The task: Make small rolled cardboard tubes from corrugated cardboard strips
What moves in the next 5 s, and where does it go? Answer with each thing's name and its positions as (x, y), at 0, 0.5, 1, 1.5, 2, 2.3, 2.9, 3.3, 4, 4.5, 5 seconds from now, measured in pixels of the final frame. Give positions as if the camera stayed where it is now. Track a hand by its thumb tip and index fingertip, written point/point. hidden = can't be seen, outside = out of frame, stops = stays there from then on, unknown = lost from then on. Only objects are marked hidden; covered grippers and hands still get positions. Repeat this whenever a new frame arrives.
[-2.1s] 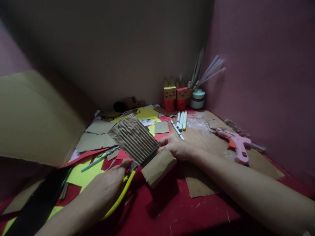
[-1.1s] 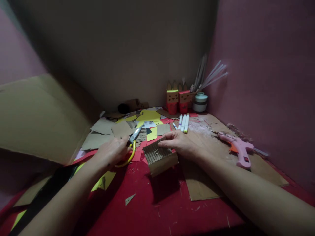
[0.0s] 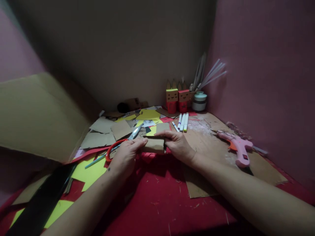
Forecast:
rolled corrugated cardboard piece: (154, 144) (152, 147) (149, 153) (148, 152) (156, 147) (155, 139) (150, 141) (151, 136) (151, 124) (152, 131) (150, 134)
pink hot glue gun: (239, 145) (239, 145) (239, 145) (239, 145) (239, 145) (239, 145) (234, 142) (241, 138) (202, 113) (192, 128) (187, 135)
right hand: (164, 142)/(154, 137) (159, 142)/(151, 140) (155, 147)/(148, 147) (156, 148)/(145, 148) (157, 139)/(153, 139) (161, 129)/(158, 128) (233, 148)/(243, 142) (239, 150)/(242, 141) (200, 132)/(196, 126) (181, 144)/(173, 132) unknown

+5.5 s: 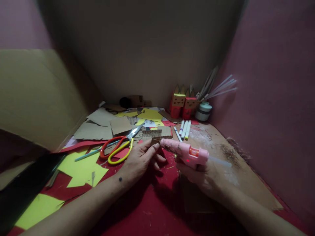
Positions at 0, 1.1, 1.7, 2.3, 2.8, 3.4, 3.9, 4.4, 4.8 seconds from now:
rolled corrugated cardboard piece: (154, 138) (154, 139) (155, 138) (155, 136) (155, 135) (154, 135) (154, 133) (153, 130) (155, 127)
pink hot glue gun: (189, 152) (190, 152) (193, 150) (195, 148) (196, 146) (197, 144) (199, 143) (215, 137) (225, 145)
left hand: (163, 145)/(165, 148) (161, 144)/(165, 147) (159, 142)/(162, 146) (158, 140)/(162, 141) (156, 138)/(160, 139) (156, 138)/(158, 137) (155, 137)/(159, 135) (154, 135)/(158, 136) (156, 140)/(160, 133)
right hand: (176, 164)/(167, 142) (177, 162)/(170, 139) (180, 160)/(173, 137) (182, 156)/(175, 136) (183, 154)/(177, 133) (185, 154)/(179, 132) (186, 150)/(179, 132) (208, 142)/(205, 131) (222, 150)/(229, 150)

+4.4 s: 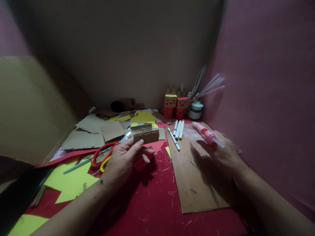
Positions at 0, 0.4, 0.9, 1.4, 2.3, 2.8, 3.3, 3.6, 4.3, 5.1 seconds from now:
rolled corrugated cardboard piece: (145, 134) (146, 130) (154, 136) (161, 153) (160, 161) (159, 162) (158, 162) (158, 164) (157, 155) (157, 155)
pink hot glue gun: (207, 135) (218, 142) (221, 149) stops
left hand: (146, 139)/(151, 140) (148, 144)/(152, 136) (155, 152)/(162, 147) (158, 154)/(163, 157) (158, 157)/(159, 162) (158, 158)/(160, 162) (153, 147)/(160, 158) (155, 151)/(161, 161) (154, 148)/(160, 153) (155, 148)/(163, 151)
right hand: (200, 141)/(197, 130) (216, 147)/(222, 146) (203, 140)/(200, 136) (173, 146)/(166, 143) (172, 159)/(159, 153) (174, 159)/(158, 154) (175, 161)/(158, 156) (174, 160)/(158, 157) (168, 150)/(175, 156) (166, 155)/(172, 155)

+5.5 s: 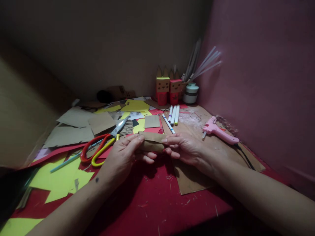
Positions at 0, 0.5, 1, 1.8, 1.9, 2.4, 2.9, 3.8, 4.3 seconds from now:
rolled corrugated cardboard piece: (152, 142) (147, 141) (149, 140) (154, 139) (154, 138) (156, 137) (152, 137) (155, 134) (154, 134)
left hand: (146, 135)/(158, 141) (156, 143)/(153, 142) (155, 145)/(157, 141) (155, 144)/(156, 138) (154, 143)/(156, 138) (152, 141)/(154, 139) (156, 143)/(158, 135) (152, 143)/(152, 139) (154, 140)/(159, 135)
right hand: (161, 143)/(162, 143) (157, 145)/(159, 151) (154, 145)/(159, 148) (156, 143)/(152, 138) (156, 142)/(151, 138) (158, 141)/(153, 136) (156, 142)/(152, 137) (158, 140)/(153, 133) (162, 136)/(156, 136)

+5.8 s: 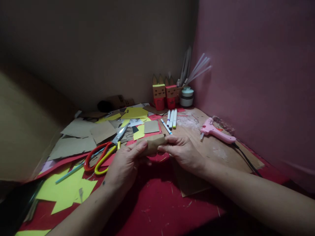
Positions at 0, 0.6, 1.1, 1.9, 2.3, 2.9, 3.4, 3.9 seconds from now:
rolled corrugated cardboard piece: (153, 144) (152, 141) (153, 140) (152, 139) (153, 139) (156, 140) (158, 142) (153, 137)
left hand: (149, 141)/(156, 142) (149, 141)/(157, 139) (149, 141)/(157, 143) (148, 143)/(151, 140) (151, 142)/(155, 140) (153, 146)/(154, 150) (156, 147)/(160, 144) (148, 146)/(149, 152)
right hand: (157, 148)/(153, 147) (156, 144)/(151, 142) (160, 137)/(155, 143) (158, 140)/(152, 140) (159, 140)/(154, 141) (163, 132)/(156, 137) (157, 147)/(150, 143) (166, 130)/(164, 135)

